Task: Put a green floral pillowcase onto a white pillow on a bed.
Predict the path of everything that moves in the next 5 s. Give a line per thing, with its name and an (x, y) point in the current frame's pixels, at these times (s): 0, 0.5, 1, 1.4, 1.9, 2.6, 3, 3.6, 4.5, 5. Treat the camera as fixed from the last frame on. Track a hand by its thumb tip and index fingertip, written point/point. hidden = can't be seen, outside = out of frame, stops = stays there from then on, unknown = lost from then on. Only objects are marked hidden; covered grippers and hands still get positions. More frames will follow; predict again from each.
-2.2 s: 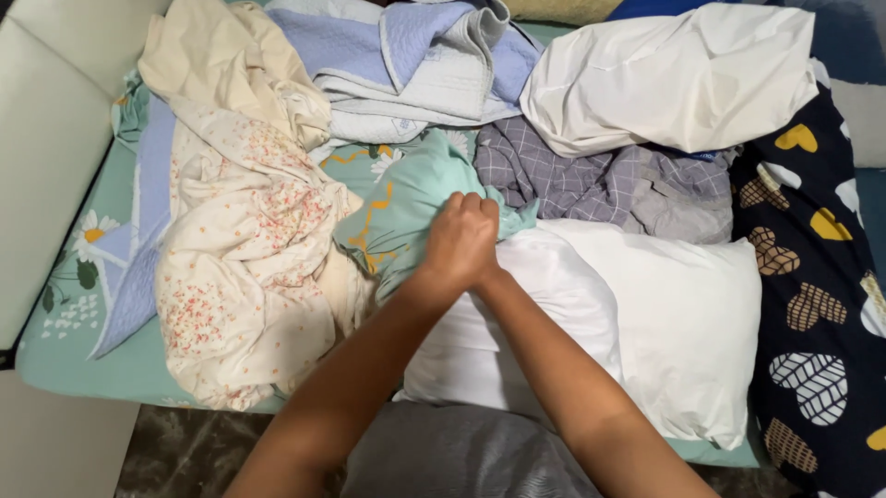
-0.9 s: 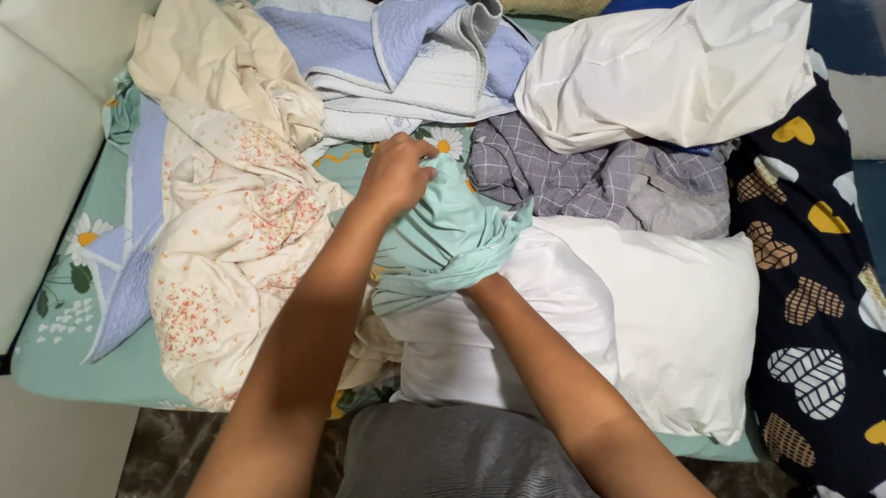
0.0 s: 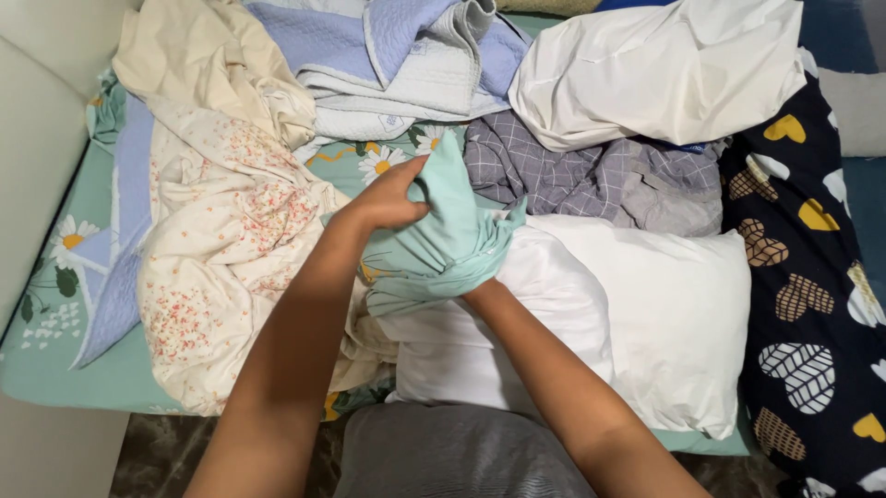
green floral pillowcase: (438, 235) (422, 219) (430, 212) (410, 195) (430, 174) (426, 182) (425, 186) (418, 197) (446, 200) (449, 208)
white pillow: (491, 324) (485, 328) (486, 323) (482, 319) (482, 304) (499, 300) (502, 297) (532, 280) (516, 319) (504, 339)
left hand: (425, 203)/(427, 154) (407, 188)/(406, 155) (384, 176)/(383, 140) (343, 144)/(314, 121) (417, 257)/(385, 213) (412, 273)/(387, 231) (414, 267)/(408, 263) (440, 291)/(432, 280) (480, 272)/(493, 253) (513, 268)/(522, 255)
right hand: (447, 268)/(441, 233) (480, 263)/(479, 238) (534, 222)/(524, 196) (565, 288)/(559, 272) (557, 280)/(566, 251) (420, 381)/(393, 328) (450, 320)/(435, 308) (493, 243)/(486, 226) (533, 279)/(568, 236) (506, 280)/(505, 256)

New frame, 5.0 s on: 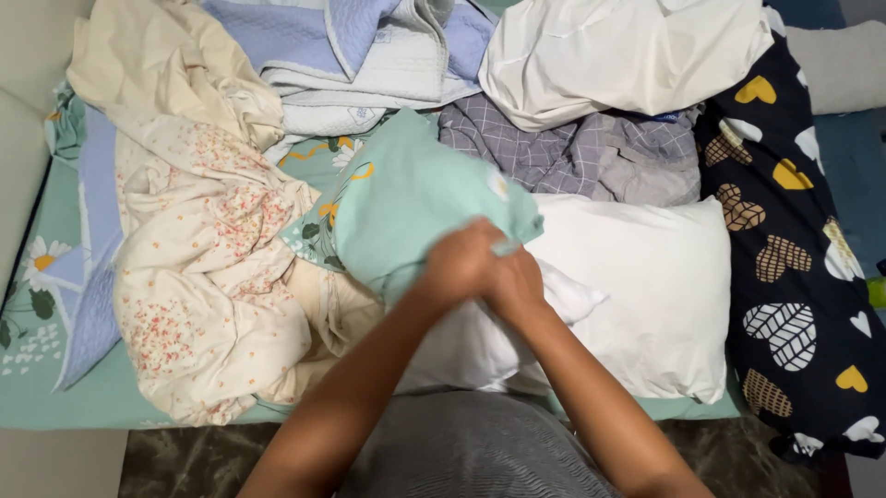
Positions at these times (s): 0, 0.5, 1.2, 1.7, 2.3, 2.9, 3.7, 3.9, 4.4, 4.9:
green floral pillowcase: (422, 201) (442, 214) (429, 220) (421, 196) (404, 210) (380, 198) (373, 193) (376, 199) (397, 190) (410, 195)
white pillow: (487, 329) (490, 338) (509, 315) (513, 266) (518, 209) (497, 245) (474, 217) (470, 230) (457, 251) (435, 278)
left hand: (491, 259)/(500, 245) (436, 327)/(439, 303) (399, 322)/(393, 312) (421, 295)/(407, 287) (450, 271)/(440, 245) (425, 247)/(431, 228) (408, 238)/(387, 211) (386, 237)/(368, 214) (340, 286)/(321, 256) (531, 311)/(548, 257)
right hand: (486, 270)/(483, 245) (523, 272)/(521, 254) (465, 359)/(440, 305) (540, 253)/(549, 227) (545, 183)/(574, 163) (513, 304)/(528, 292) (452, 281)/(452, 267) (445, 313)/(438, 295) (521, 332)/(534, 313) (528, 340)/(542, 330)

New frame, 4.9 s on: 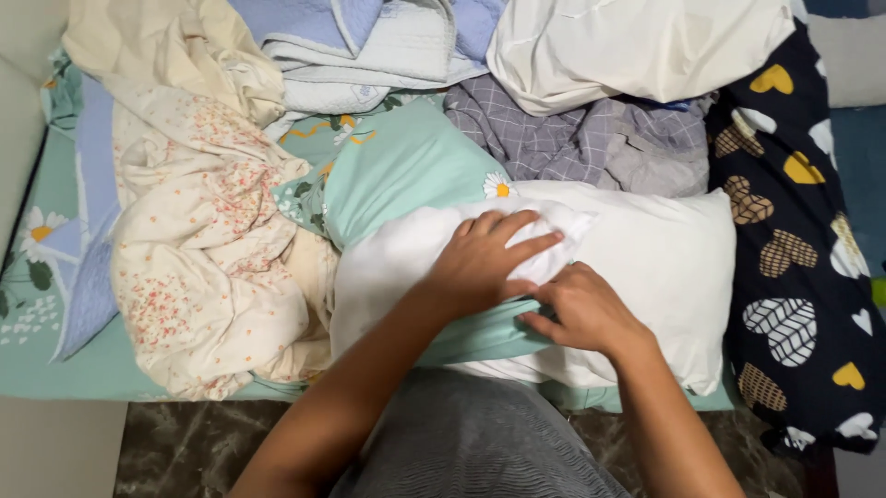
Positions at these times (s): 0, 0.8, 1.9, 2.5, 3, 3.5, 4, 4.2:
green floral pillowcase: (413, 173) (450, 226) (431, 254) (439, 245) (439, 250) (482, 179) (505, 229) (512, 216)
white pillow: (436, 256) (430, 292) (482, 280) hidden hidden (468, 127) hidden hidden
left hand: (532, 290)/(551, 236) (445, 375)/(440, 361) (409, 290)/(397, 291) (382, 311)/(382, 300) (389, 341)/(342, 300) (361, 202)/(355, 178) (372, 271)/(373, 261) (413, 283)/(405, 249)
right hand: (528, 320)/(542, 311) (528, 242)/(550, 253) (429, 318)/(422, 306) (542, 256)/(549, 239) (539, 252)/(534, 260) (630, 133)/(643, 133) (552, 332)/(554, 340) (594, 275)/(594, 270)

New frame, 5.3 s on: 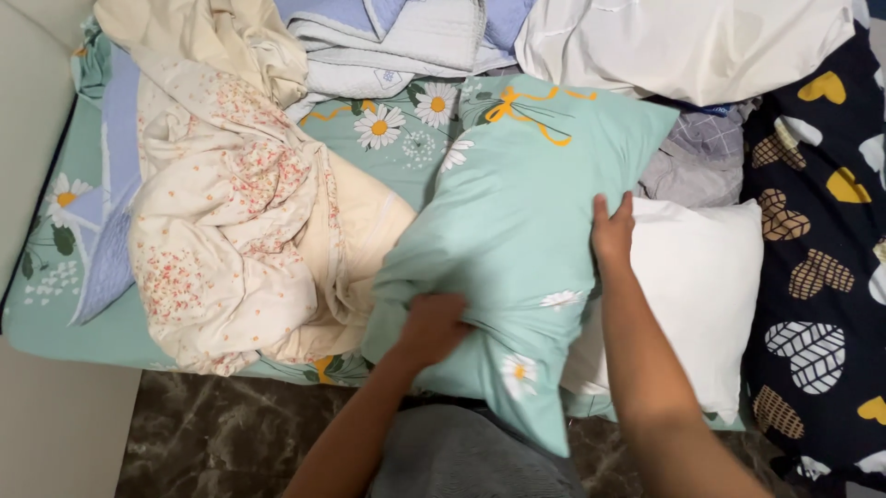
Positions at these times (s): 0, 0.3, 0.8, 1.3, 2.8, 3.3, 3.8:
green floral pillowcase: (515, 235) (527, 225) (677, 207) (554, 217) (517, 256) (527, 240) (527, 256)
left hand: (471, 328)/(464, 319) (454, 318)/(449, 304) (534, 274)/(532, 260) (399, 238)/(436, 227) (419, 296)/(396, 267) (396, 338)/(371, 305) (332, 350)/(322, 343)
right hand: (597, 197)/(631, 191) (593, 242)/(603, 243) (733, 179)/(852, 121) (475, 244)/(485, 198) (521, 381)/(585, 368) (478, 251)/(497, 212) (441, 238)/(445, 204)

